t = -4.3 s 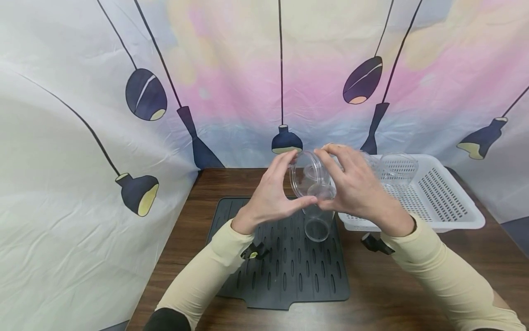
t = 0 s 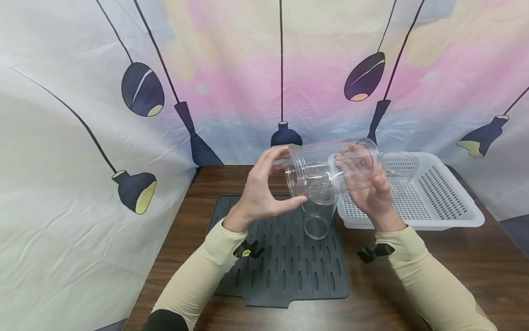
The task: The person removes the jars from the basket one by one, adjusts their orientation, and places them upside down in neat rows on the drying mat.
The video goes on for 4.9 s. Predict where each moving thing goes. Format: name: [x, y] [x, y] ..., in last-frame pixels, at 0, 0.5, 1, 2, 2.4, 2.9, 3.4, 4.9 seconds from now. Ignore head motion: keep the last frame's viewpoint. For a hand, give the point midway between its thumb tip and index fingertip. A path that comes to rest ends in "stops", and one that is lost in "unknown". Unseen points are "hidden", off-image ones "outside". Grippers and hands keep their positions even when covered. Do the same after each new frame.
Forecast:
large clear plastic jar: [336, 167] [338, 168] [340, 169] [351, 176] [351, 183] [348, 195] [342, 210] [332, 226]
left hand: [292, 172] [293, 175] [293, 175] [276, 185] [270, 189] [266, 195] [264, 208] [259, 224]
right hand: [357, 162] [358, 162] [360, 161] [372, 163] [375, 168] [375, 177] [362, 192] [333, 218]

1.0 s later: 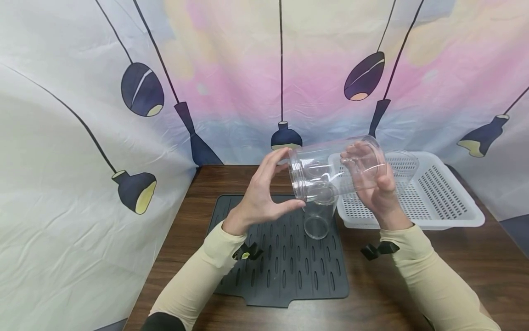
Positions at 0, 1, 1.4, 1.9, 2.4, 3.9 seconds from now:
large clear plastic jar: [340, 169] [350, 176] [350, 183] [347, 195] [342, 210] [331, 226]
left hand: [292, 175] [275, 185] [270, 189] [266, 194] [264, 208] [259, 223]
right hand: [360, 161] [372, 163] [375, 168] [375, 177] [362, 192] [332, 218]

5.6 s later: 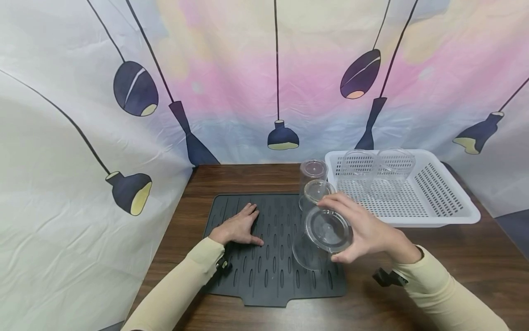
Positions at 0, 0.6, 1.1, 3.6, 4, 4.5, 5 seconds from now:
right hand: [318, 232] [317, 235] [316, 238] [320, 237] [325, 227] [351, 195] [372, 170]

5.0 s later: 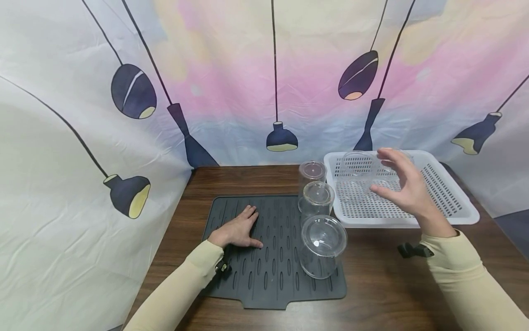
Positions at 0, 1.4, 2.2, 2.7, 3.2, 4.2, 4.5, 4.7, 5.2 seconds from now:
clear plastic jar: [388, 175] [388, 175] [388, 175] [388, 175] [390, 174] [397, 171] [398, 169] [398, 168] [399, 163]
right hand: [371, 171] [394, 143] [394, 143] [390, 151] [393, 160] [400, 157] [400, 157] [400, 156] [402, 149]

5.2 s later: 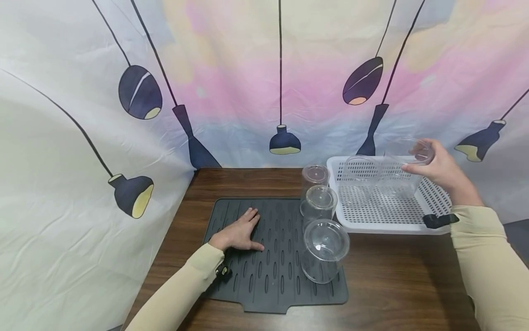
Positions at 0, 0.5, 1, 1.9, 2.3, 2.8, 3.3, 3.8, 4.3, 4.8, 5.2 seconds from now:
clear plastic jar: [403, 168] [403, 163] [401, 160] [381, 159] [374, 161] [366, 163] [356, 166] [351, 167] [345, 168] [337, 171] [329, 174]
right hand: [405, 154] [404, 149] [398, 148] [376, 152] [368, 155] [360, 158] [350, 163] [346, 165] [339, 168] [333, 169] [325, 173]

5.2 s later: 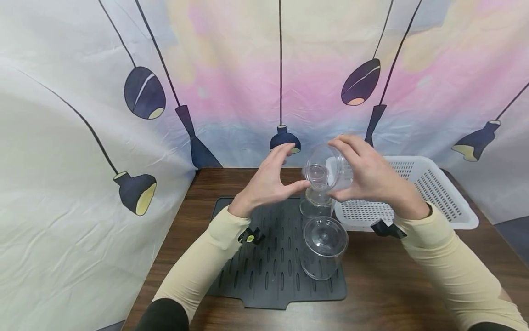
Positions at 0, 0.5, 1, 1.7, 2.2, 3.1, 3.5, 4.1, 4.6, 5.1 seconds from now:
clear plastic jar: [327, 172] [321, 174] [318, 176] [316, 175] [317, 173] [326, 169] [327, 169] stops
left hand: [297, 162] [301, 162] [305, 164] [308, 166] [307, 168] [301, 167] stops
right hand: [324, 171] [317, 174] [311, 176] [306, 177] [306, 177] [341, 155] [354, 143] [358, 147] [357, 153] [353, 154]

